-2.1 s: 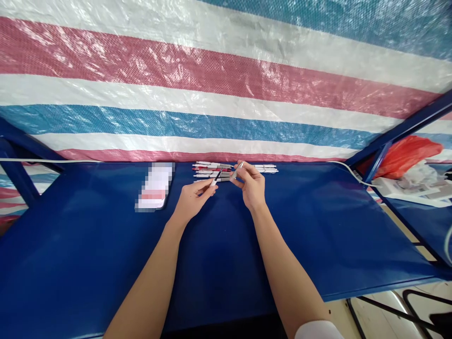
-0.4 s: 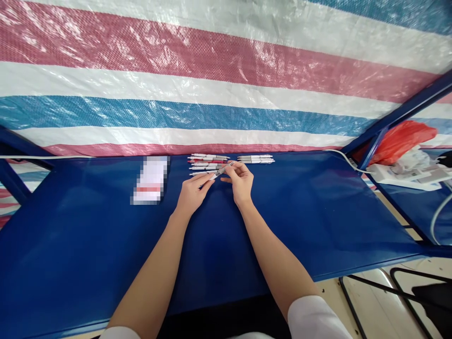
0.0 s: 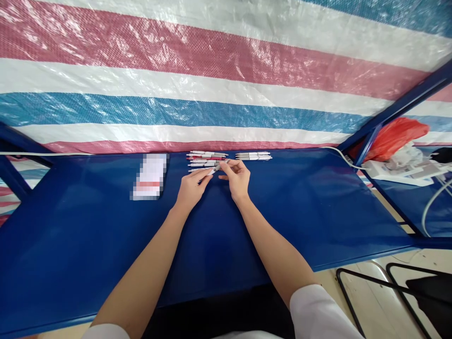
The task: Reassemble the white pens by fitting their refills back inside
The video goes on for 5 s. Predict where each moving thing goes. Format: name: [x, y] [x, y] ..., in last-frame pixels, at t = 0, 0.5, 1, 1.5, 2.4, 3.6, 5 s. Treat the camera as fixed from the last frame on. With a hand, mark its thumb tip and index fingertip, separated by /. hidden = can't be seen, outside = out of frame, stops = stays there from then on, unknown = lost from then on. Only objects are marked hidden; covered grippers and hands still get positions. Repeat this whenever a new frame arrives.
white pen with grey grip: [213, 172] [215, 172] [222, 172] [223, 173] [219, 178] [223, 177] [221, 174]
left hand: [211, 175]/[214, 170] [213, 177]/[216, 171] [222, 178]/[223, 174] [222, 177]/[224, 173] [219, 178]/[222, 181] [224, 182]/[223, 177] [222, 181]/[221, 175]
right hand: [222, 162]/[225, 163] [224, 161]/[225, 161] [232, 157]/[234, 160] [233, 158]/[237, 160] [230, 160]/[231, 160] [230, 160]/[236, 163] [229, 160]/[235, 164]

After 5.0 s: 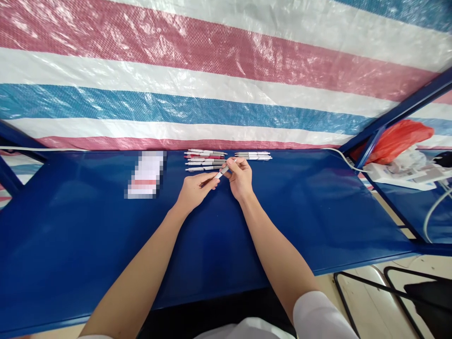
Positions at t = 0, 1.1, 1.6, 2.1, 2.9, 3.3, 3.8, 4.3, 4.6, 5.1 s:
white pen with grey grip: [220, 174] [220, 174] [219, 180] [219, 175] [217, 180] [218, 175] [218, 182] [218, 177] [220, 175] [208, 167]
left hand: [220, 181]/[220, 175] [218, 178]/[221, 175] [221, 180]/[223, 189] [218, 179]/[221, 176] [220, 181]/[222, 187] [218, 177]/[220, 180] [220, 184]/[222, 189] [220, 180]/[221, 186] [219, 180]/[221, 181] [212, 170]/[211, 169]
right hand: [228, 160]/[234, 164] [231, 158]/[232, 159] [230, 161]/[229, 162] [230, 158]/[233, 161] [229, 161]/[229, 160] [228, 159]/[230, 159] [228, 162]/[229, 164] [227, 161]/[227, 159] [228, 161]/[229, 160] [238, 154]/[231, 154]

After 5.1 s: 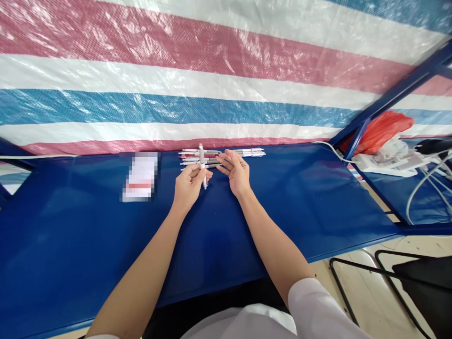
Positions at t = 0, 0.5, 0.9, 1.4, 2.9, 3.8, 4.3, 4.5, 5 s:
white pen with grey grip: [203, 166] [182, 166] [196, 166] [237, 166] [240, 166] stops
left hand: [207, 169]/[206, 168] [193, 163]/[191, 164] [194, 165]/[199, 166] [211, 184]/[213, 178] [215, 191]/[212, 177] stops
right hand: [232, 151]/[225, 152] [207, 171]/[210, 164] [215, 167]/[216, 161] [254, 151]/[249, 150] [264, 160]/[262, 167] stops

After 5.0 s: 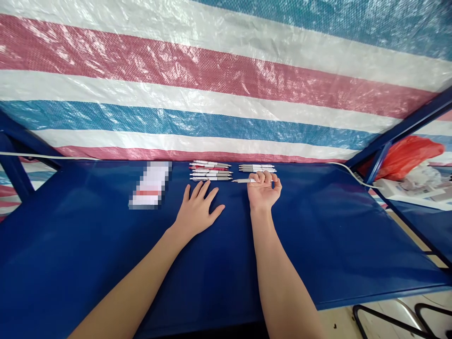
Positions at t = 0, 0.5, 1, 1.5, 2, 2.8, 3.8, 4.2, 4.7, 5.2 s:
white pen with grey grip: [251, 181] [251, 181] [251, 180] [251, 179] [251, 180] [239, 183] [236, 192] [248, 179] [251, 173] [250, 173]
right hand: [277, 178]/[275, 183] [276, 178]/[274, 183] [277, 176]/[274, 182] [280, 176]/[275, 182] [279, 176]/[274, 182] [270, 171]/[261, 183] [230, 194]/[222, 193] [252, 180]/[245, 179] [255, 174]/[249, 174] [257, 173]/[249, 173]

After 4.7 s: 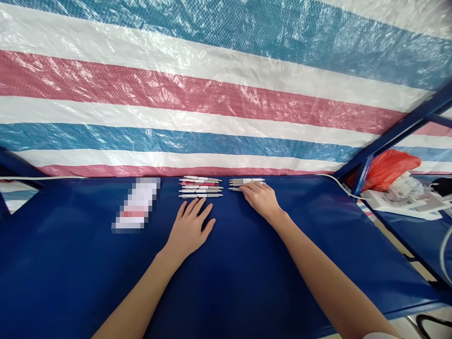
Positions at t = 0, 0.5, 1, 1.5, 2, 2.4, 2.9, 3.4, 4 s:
white pen with grey grip: [242, 189] [241, 188] [251, 191] stops
white pen with grey grip: [201, 195] [201, 195] [201, 195] [201, 195] [201, 195] [204, 196] [207, 198] [208, 204] [212, 198]
left hand: [213, 218]/[213, 205] [213, 220]/[213, 205] [210, 218]/[211, 207] [197, 224]/[199, 209] [196, 222]/[199, 209] [198, 205]/[204, 197] [201, 203]/[209, 199] [207, 206]/[211, 202] [212, 204]/[213, 198]
right hand: [246, 190]/[240, 189] [248, 189]/[241, 189] [237, 199]/[230, 195] [203, 222]/[201, 213] [207, 221]/[203, 211] [208, 220]/[204, 211] [212, 215]/[209, 207] [220, 200]/[220, 192] [221, 187]/[224, 185]

